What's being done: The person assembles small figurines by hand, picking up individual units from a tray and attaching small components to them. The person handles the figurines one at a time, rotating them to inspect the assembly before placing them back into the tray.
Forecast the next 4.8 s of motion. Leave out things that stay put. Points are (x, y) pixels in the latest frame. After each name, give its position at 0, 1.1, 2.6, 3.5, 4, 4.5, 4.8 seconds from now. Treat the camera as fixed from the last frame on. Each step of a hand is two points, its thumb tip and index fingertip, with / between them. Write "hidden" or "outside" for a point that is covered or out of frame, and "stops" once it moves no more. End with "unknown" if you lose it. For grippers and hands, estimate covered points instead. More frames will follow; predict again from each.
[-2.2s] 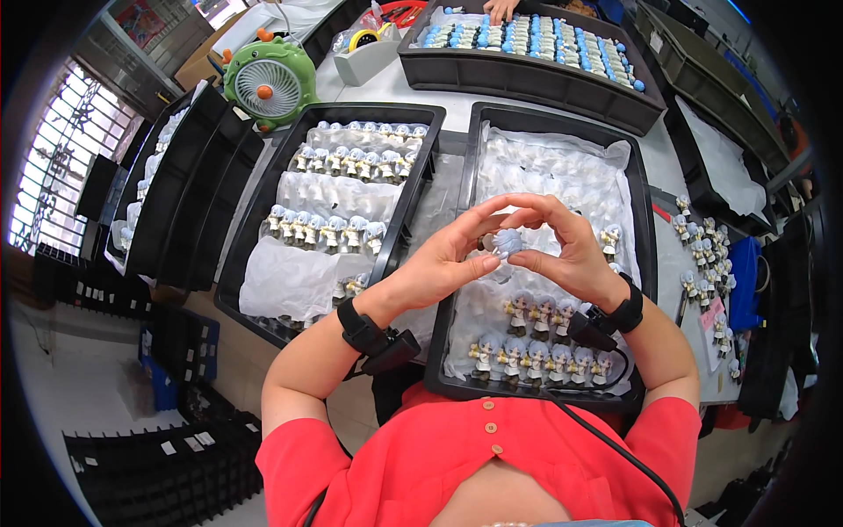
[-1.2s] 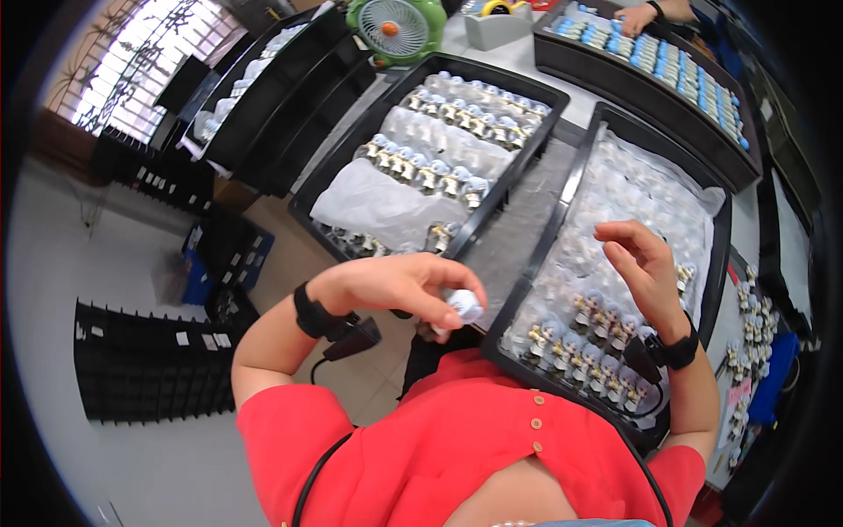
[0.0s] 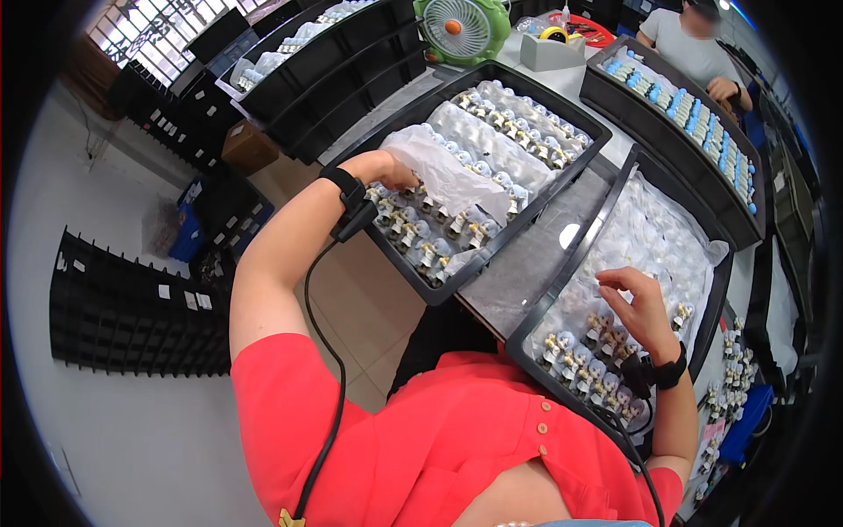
blue-haired figurine: (595, 329) (612, 276) (602, 271) (606, 272) (606, 260) (598, 260) (598, 267)
white tissue paper sheet: (448, 175) (430, 187) stops
left hand: (416, 196)/(408, 184) (605, 290)/(622, 246) (606, 250)/(606, 249) (605, 255)/(608, 245) (604, 244)/(613, 241) (597, 236)/(612, 265) (597, 223)/(618, 276)
right hand: (606, 292)/(603, 277) (622, 286)/(631, 260) (621, 273)/(617, 246) (624, 272)/(622, 244) (622, 280)/(624, 236) (624, 267)/(616, 256) (626, 268)/(614, 261)

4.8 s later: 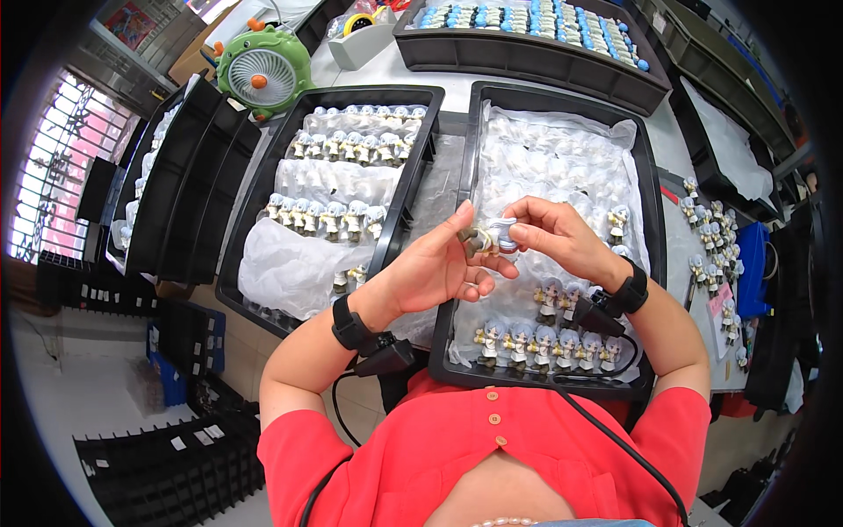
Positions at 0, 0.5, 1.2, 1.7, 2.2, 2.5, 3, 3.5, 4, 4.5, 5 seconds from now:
blue-haired figurine: (490, 238) (492, 247) (490, 243) (383, 324) (287, 261) (290, 231) (293, 225) (276, 237) (290, 230) (285, 217) (279, 233)
white tissue paper sheet: (292, 265) (292, 265) (292, 265) (292, 265) (310, 237) (315, 212) (323, 204) (309, 210) (313, 199) (304, 214) (287, 235)
left hand: (458, 201)/(512, 238) (480, 230)/(511, 230) (482, 246)/(507, 223) (374, 331)/(397, 311) (282, 268)/(288, 253) (284, 241)/(288, 228) (281, 233)/(282, 210) (276, 254)/(272, 228) (291, 248)/(287, 236) (296, 237)/(298, 224) (275, 244)/(274, 230)
right hand: (514, 228)/(501, 225) (514, 226)/(496, 223) (515, 233)/(495, 215) (520, 232)/(506, 221) (396, 312)/(373, 307) (357, 236)/(333, 202) (348, 210)/(337, 177) (291, 229)/(289, 222) (283, 186)/(282, 147) (291, 207)/(285, 171) (445, 225)/(416, 189)

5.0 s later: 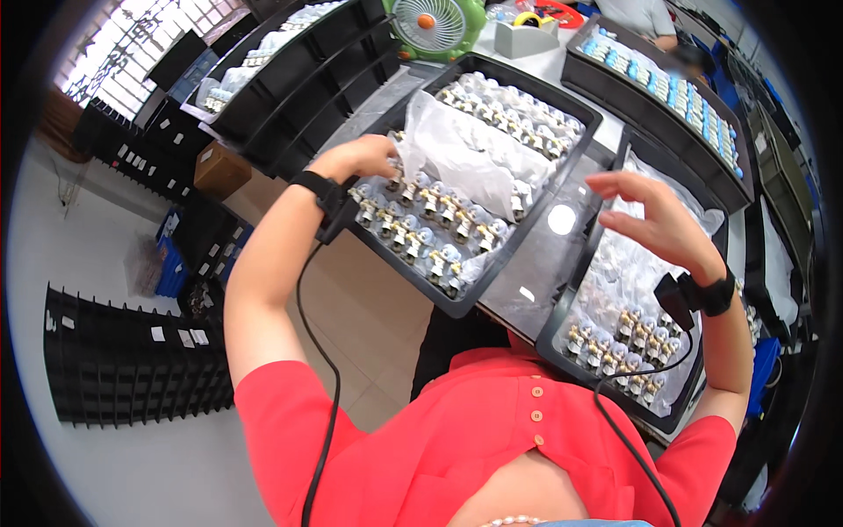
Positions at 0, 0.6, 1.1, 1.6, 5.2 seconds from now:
blue-haired figurine: (627, 325) (629, 319) (640, 255) (628, 246) (665, 220)
large white tissue paper sheet: (643, 250) (643, 250) (643, 250) (643, 250) (663, 186)
left hand: (387, 173)/(388, 160) (584, 225)/(600, 212) (631, 275)/(636, 235) (625, 233)/(630, 228) (618, 243)/(632, 197)
right hand: (605, 222)/(590, 184) (630, 329)/(625, 303) (640, 266)/(643, 233) (631, 258)/(628, 226) (642, 231)/(661, 195)

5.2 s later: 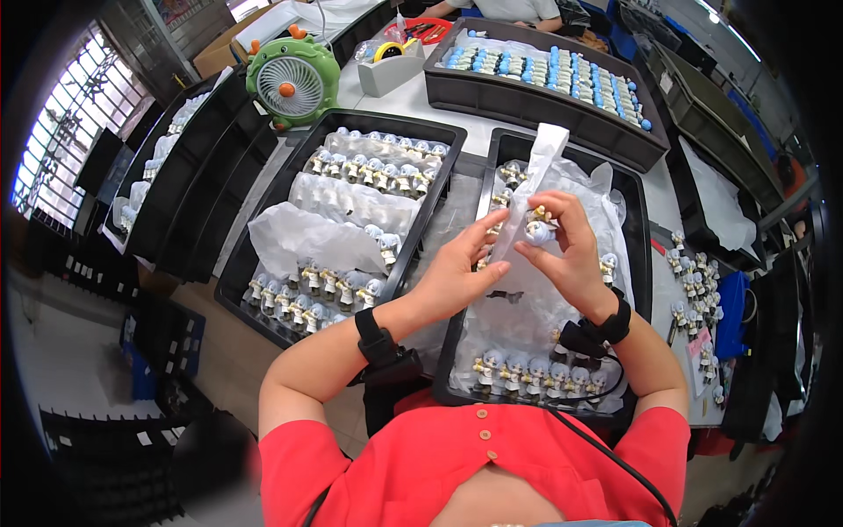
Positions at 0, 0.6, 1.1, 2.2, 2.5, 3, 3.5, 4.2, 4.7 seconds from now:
blue-haired figurine: (539, 228) (529, 230) (524, 240) (252, 279) (268, 268) (284, 243) (278, 237) (278, 239) hidden
white tissue paper sheet: (312, 242) (312, 242) (312, 242) (312, 242) (310, 224) (331, 221) (323, 226) (324, 231) (326, 232)
left hand: (500, 265)/(504, 211) (496, 246)/(498, 196) (496, 241)/(500, 226) (266, 291)/(267, 266) (273, 280)/(269, 261) (284, 252)/(279, 234) (277, 247)/(275, 239) (275, 243)/(272, 240) (293, 267)/(282, 273)
right hand: (524, 244)/(533, 199) (540, 256)/(527, 210) (561, 220)/(526, 228) (446, 331)/(438, 315) (307, 273)/(303, 270) (296, 196)/(287, 179) (274, 219)/(268, 193) (289, 229)/(280, 205) (294, 233)/(285, 207)

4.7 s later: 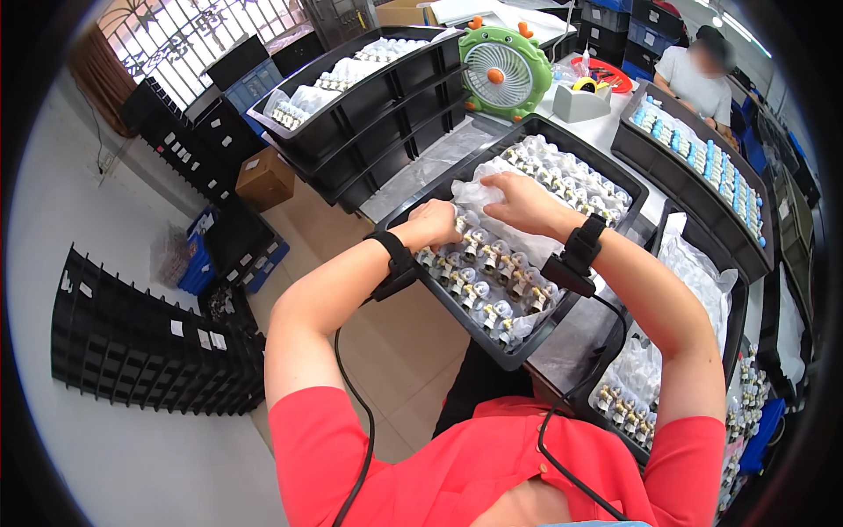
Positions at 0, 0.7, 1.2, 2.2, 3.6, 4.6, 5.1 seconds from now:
white tissue paper sheet: (514, 221) (519, 223) (518, 222) (483, 266) (482, 266) (543, 270) (543, 270)
left hand: (457, 238)/(442, 239) (444, 225)/(441, 209) (441, 210)/(441, 195) (417, 227)/(415, 227) (424, 271)/(423, 251) (453, 258)/(436, 230) (662, 323)/(662, 307)
right hand: (489, 208)/(483, 181) (495, 217)/(490, 190) (491, 207)/(482, 176) (504, 338)/(501, 328) (524, 270)/(528, 276) (641, 363)/(641, 345) (610, 399)/(617, 374)

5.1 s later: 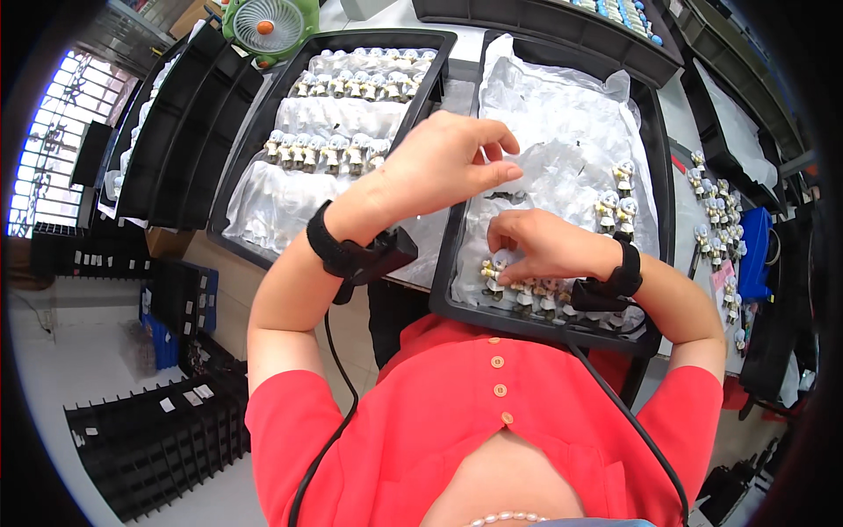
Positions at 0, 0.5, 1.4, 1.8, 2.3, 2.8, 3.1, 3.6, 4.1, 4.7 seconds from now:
blue-haired figurine: (495, 273) (514, 170) (518, 147) (513, 154) (515, 152) (480, 135) (311, 204) (346, 252) (339, 254) hidden
blue-haired figurine: (578, 251) (578, 251) (578, 251) (578, 251) (578, 251) (578, 251) (578, 251) (578, 251) (579, 247) (544, 187)
left hand: (511, 169)/(507, 150) (503, 144)/(513, 132) (502, 139)/(512, 131) (502, 132)/(535, 145) (491, 120)/(537, 137) (494, 132)/(497, 106) (329, 207)/(323, 182) (350, 251)/(344, 235) (368, 221)/(365, 195) (542, 221)/(540, 134)
right hand: (507, 281)/(505, 248) (520, 184)/(523, 147) (511, 192)/(522, 112) (505, 196)/(519, 119) (510, 198)/(518, 123) (524, 180)/(519, 123) (537, 170)/(522, 132) (551, 156)/(539, 138) (590, 243)/(578, 214) (561, 198)/(549, 168)

